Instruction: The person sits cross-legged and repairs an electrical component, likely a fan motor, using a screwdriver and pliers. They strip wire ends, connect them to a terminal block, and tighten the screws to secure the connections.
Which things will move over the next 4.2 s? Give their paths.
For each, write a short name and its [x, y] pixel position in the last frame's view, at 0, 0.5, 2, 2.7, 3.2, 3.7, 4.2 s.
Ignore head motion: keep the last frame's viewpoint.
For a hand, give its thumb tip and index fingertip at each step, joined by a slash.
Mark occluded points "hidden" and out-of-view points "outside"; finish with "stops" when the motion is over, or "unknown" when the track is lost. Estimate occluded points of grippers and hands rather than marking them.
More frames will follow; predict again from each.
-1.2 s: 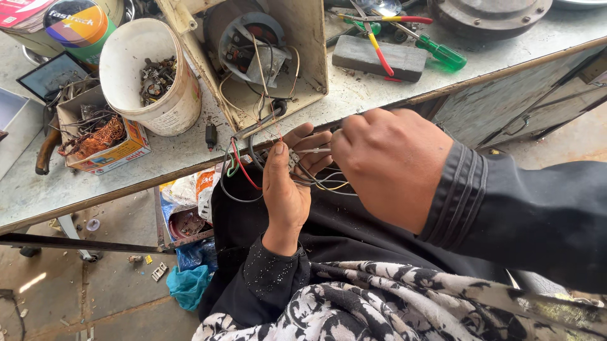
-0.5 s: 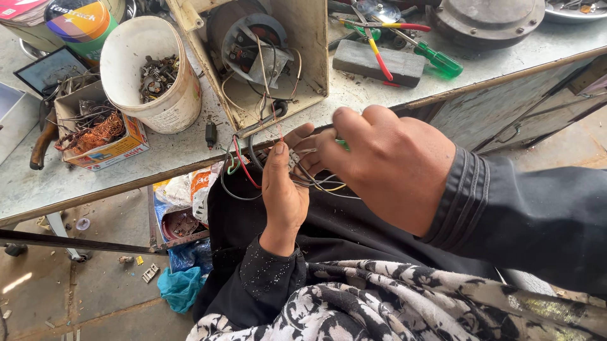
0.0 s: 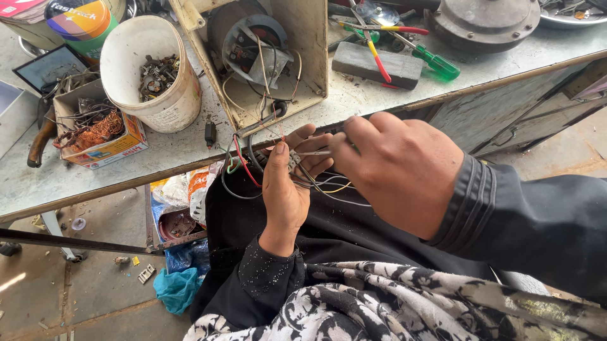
green-handled screwdriver: [329, 152] [352, 156] [387, 176] [377, 184] [381, 175] [378, 175] [385, 184]
small white terminal block with wires: [293, 161] [304, 163] [324, 167] stops
left hand: [281, 144]/[311, 128] [291, 146]/[322, 131] [311, 150]/[345, 149] [324, 158]/[345, 148] [316, 157]/[343, 146] [314, 156]/[347, 149] [310, 156]/[345, 149]
right hand: [361, 174]/[342, 145] [371, 179]/[346, 149] [400, 186]/[390, 167] [388, 188]/[377, 175] [387, 189]/[376, 171] [397, 190]/[384, 172] [391, 199]/[385, 179]

